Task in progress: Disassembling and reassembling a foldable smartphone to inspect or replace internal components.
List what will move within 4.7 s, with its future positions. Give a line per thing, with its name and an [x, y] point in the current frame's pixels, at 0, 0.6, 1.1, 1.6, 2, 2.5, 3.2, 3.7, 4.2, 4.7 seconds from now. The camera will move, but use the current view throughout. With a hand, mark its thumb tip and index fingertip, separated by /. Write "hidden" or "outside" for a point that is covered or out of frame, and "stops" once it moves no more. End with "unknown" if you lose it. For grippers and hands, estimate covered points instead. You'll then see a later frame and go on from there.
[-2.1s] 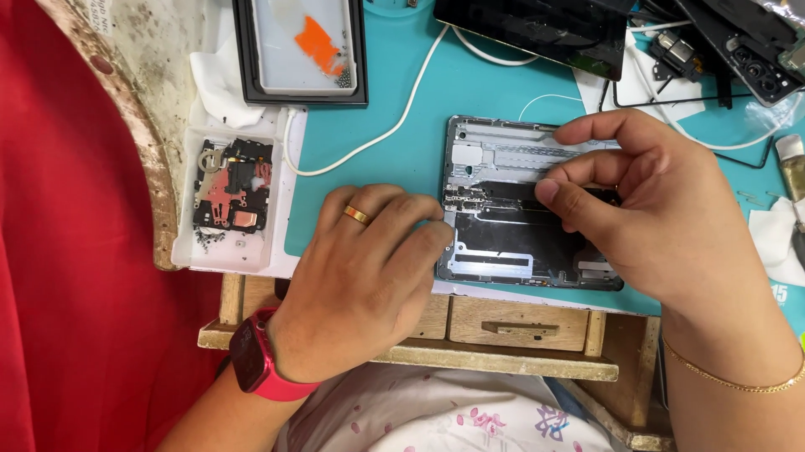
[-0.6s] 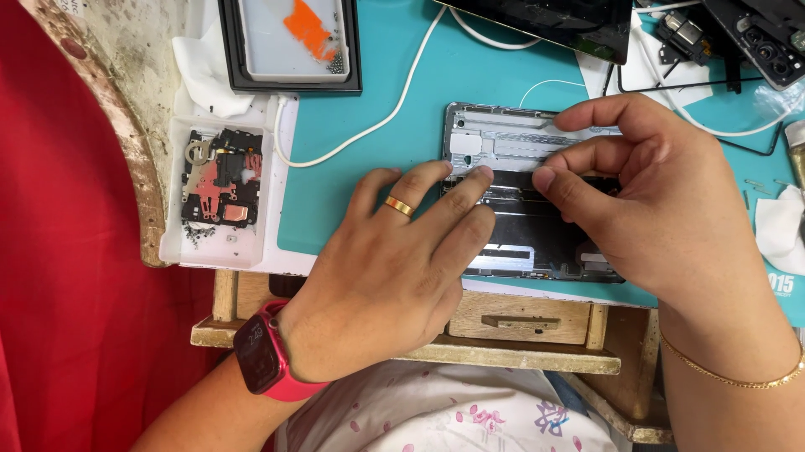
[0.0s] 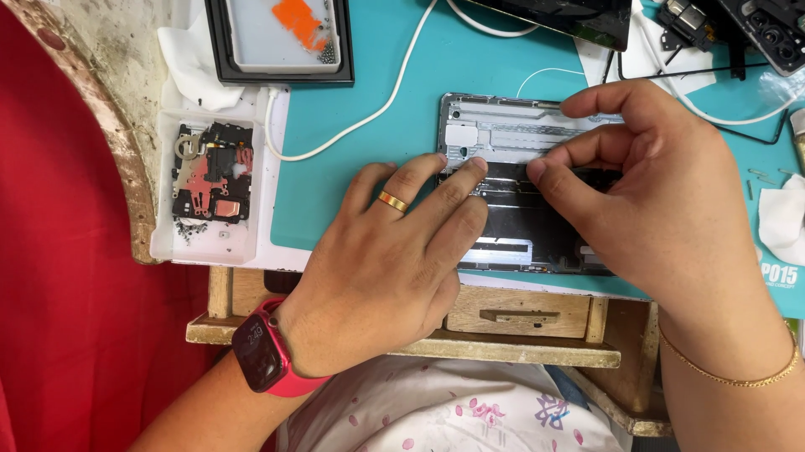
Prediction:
foldable phone chassis: [531, 185] [526, 184] [531, 184] [531, 181] [531, 180] [531, 180] [531, 184] [541, 187] [536, 188] [544, 202]
left hand: [447, 247]/[472, 212] [444, 248]/[469, 210] [438, 246]/[467, 212] [432, 242]/[464, 214] [438, 238]/[466, 213] [434, 238]/[466, 210] [434, 242]/[470, 212] [440, 255]/[464, 220] [463, 268]/[480, 255] [461, 284]/[487, 258]
right hand: [538, 167]/[567, 116] [531, 174]/[557, 124] [600, 151]/[634, 129] [656, 172]/[665, 162] [582, 235]/[577, 163] [684, 196]/[677, 183] [566, 265]/[561, 270] [638, 435]/[622, 442] [624, 308]/[648, 252] [633, 294]/[623, 259]

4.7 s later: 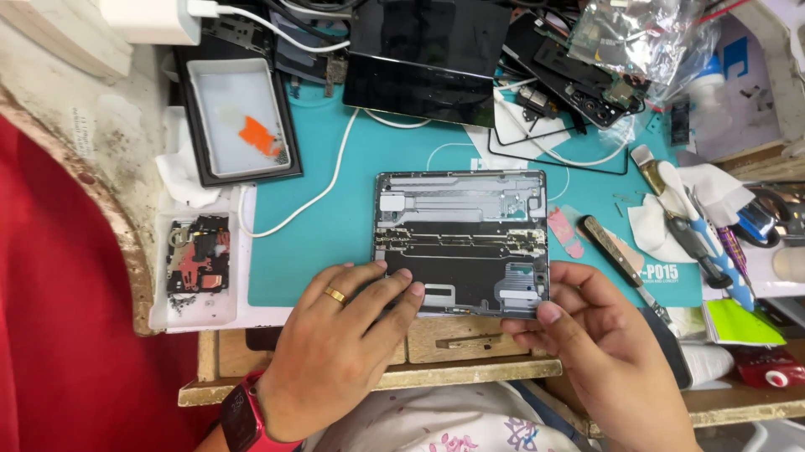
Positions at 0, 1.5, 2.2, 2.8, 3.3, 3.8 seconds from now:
foldable phone chassis: [460, 242] [459, 349] [467, 357] [453, 358] [479, 374] [503, 382]
blue and white toothbrush: [704, 232] [700, 230] [613, 280] [633, 258] [725, 232] [705, 229]
left hand: [399, 314]/[418, 290] [429, 330]/[437, 289] [437, 337]/[449, 296] [425, 336]/[437, 293] [436, 373]/[440, 299] [464, 405]/[461, 321]
right hand: [548, 305]/[540, 279] [723, 257]/[726, 240] [648, 303]/[628, 282] [670, 267]/[641, 256] [742, 250]/[738, 237] [592, 333]/[591, 315]

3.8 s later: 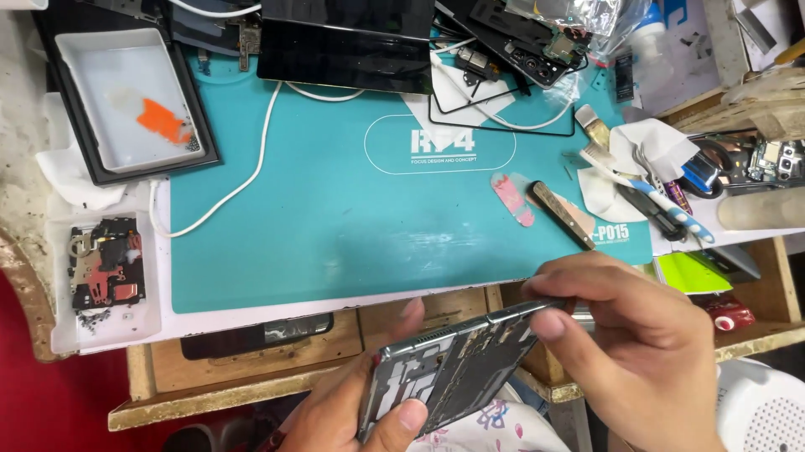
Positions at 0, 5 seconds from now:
foldable phone chassis: [455, 370] [441, 175]
right hand: [542, 309]/[541, 290] [465, 193]/[442, 172]

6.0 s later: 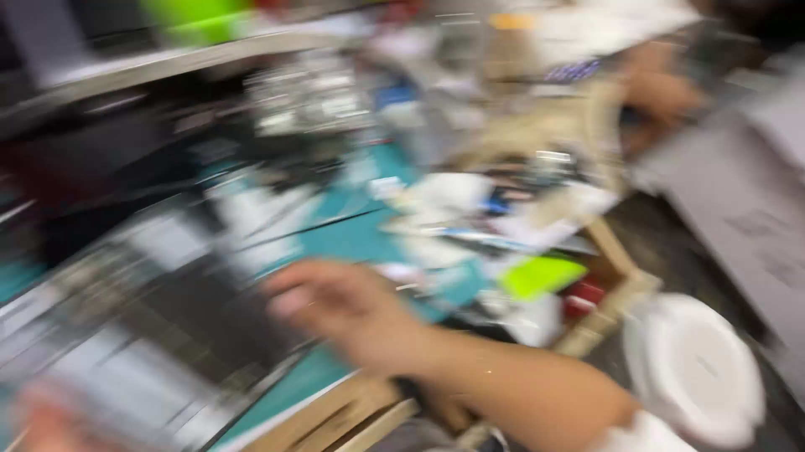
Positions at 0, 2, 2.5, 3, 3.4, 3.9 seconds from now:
foldable phone chassis: [145, 339] [191, 383] [211, 334] [189, 362] [204, 332] [216, 397]
left hand: [41, 385]/[96, 336] [100, 405]/[125, 383] unknown
right hand: [279, 307]/[262, 293] [277, 286]/[278, 268] [293, 274]/[283, 261] [290, 286]/[284, 256] [287, 286]/[253, 280] [277, 225]/[271, 213]

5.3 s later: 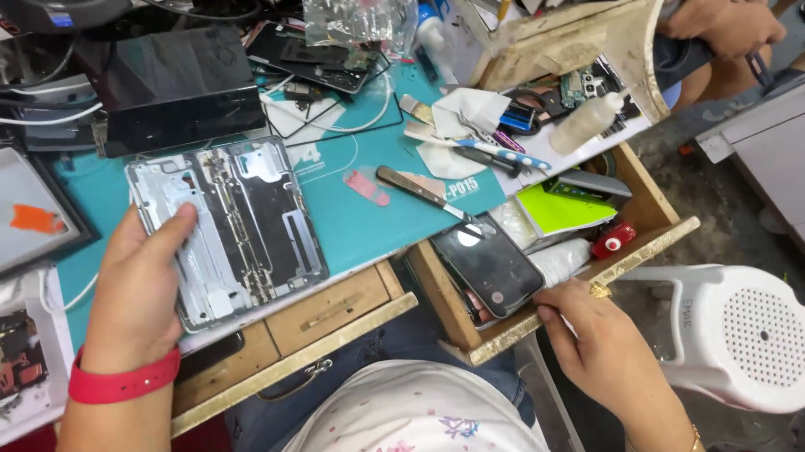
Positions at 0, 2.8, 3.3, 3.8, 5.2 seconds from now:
foldable phone chassis: [229, 231] [243, 248] stops
smartphone in gray case: [488, 264] [366, 249] [306, 179] [313, 194] [275, 212]
right hand: [544, 311]/[537, 304] [471, 325]/[409, 221] [366, 230]/[352, 173] [373, 245]/[371, 166] [366, 257]/[328, 225]

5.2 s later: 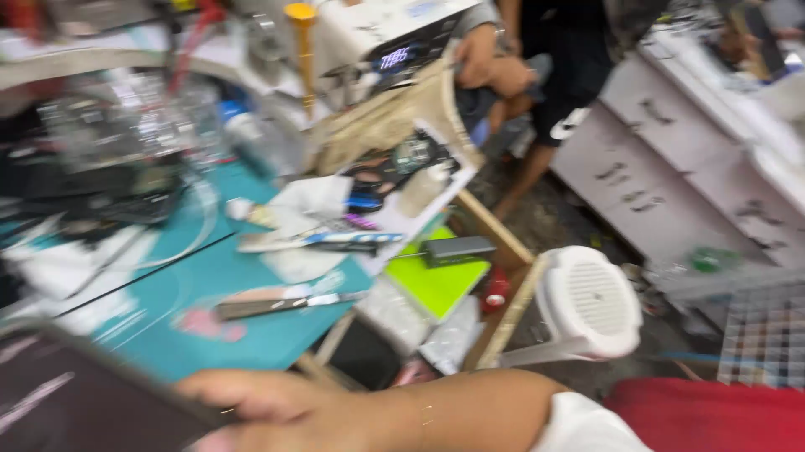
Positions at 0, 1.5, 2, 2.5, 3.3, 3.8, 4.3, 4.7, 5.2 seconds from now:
smartphone in gray case: [82, 402] [194, 344] [177, 365] [206, 299] [161, 328] [202, 363] [170, 331] [182, 377] outside
right hand: [224, 430]/[169, 390] [273, 354]/[207, 326] outside/[177, 364] [213, 371]/[214, 309] [193, 427]/[184, 339] [226, 450]/[184, 368] [218, 425]/[207, 341] outside/[184, 376] outside/[113, 433]

